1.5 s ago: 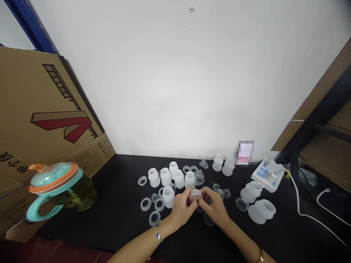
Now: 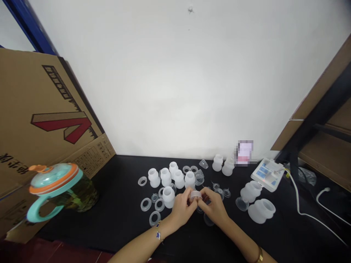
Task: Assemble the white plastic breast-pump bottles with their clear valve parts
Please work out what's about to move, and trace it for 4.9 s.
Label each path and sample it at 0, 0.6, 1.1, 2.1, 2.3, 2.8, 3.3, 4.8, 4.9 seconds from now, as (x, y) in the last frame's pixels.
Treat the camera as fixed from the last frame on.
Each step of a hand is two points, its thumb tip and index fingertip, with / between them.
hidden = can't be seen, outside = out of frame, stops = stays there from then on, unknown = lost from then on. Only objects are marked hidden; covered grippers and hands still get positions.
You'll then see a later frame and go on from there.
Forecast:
right hand: (199, 198)/(199, 201) (199, 198)/(199, 201) (199, 197)/(200, 202) (199, 198)/(202, 202) (199, 197)/(202, 202) (199, 197)/(202, 202) (199, 197)/(204, 203) (198, 196)/(197, 189) (199, 196)/(196, 192)

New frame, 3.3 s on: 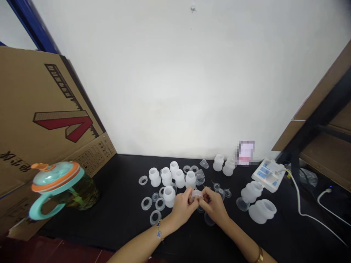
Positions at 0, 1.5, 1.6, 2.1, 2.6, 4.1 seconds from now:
left hand: (197, 198)/(193, 201) (196, 197)/(192, 201) (196, 197)/(192, 201) (196, 197)/(192, 201) (200, 196)/(200, 195) (196, 192)/(195, 197)
right hand: (200, 197)/(204, 203) (199, 195)/(197, 189) (199, 196)/(197, 191) (200, 196)/(196, 191) (202, 189)/(200, 183) (200, 192)/(197, 189)

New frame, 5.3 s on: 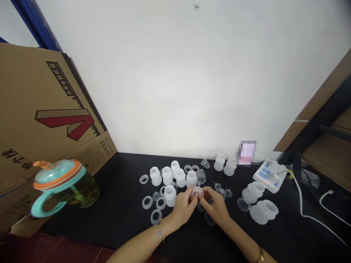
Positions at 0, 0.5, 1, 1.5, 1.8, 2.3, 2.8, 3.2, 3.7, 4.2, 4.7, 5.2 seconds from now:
right hand: (200, 194)/(200, 197) (200, 194)/(199, 197) (200, 194)/(200, 198) (200, 195)/(201, 199) (200, 195)/(202, 200) (200, 195)/(202, 200) (200, 195)/(204, 202) (200, 195)/(204, 202) (200, 195)/(204, 201) (201, 195)/(202, 200) (199, 195)/(200, 189) (201, 191)/(199, 191)

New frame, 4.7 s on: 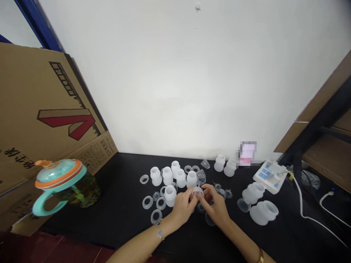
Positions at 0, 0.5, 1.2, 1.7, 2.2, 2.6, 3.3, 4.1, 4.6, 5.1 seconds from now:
left hand: (196, 193)/(196, 200) (197, 193)/(197, 195) (195, 191)/(197, 195) (197, 193)/(198, 197) (197, 192)/(198, 198) (196, 192)/(198, 199) (200, 192)/(200, 201) (203, 195)/(204, 193) stops

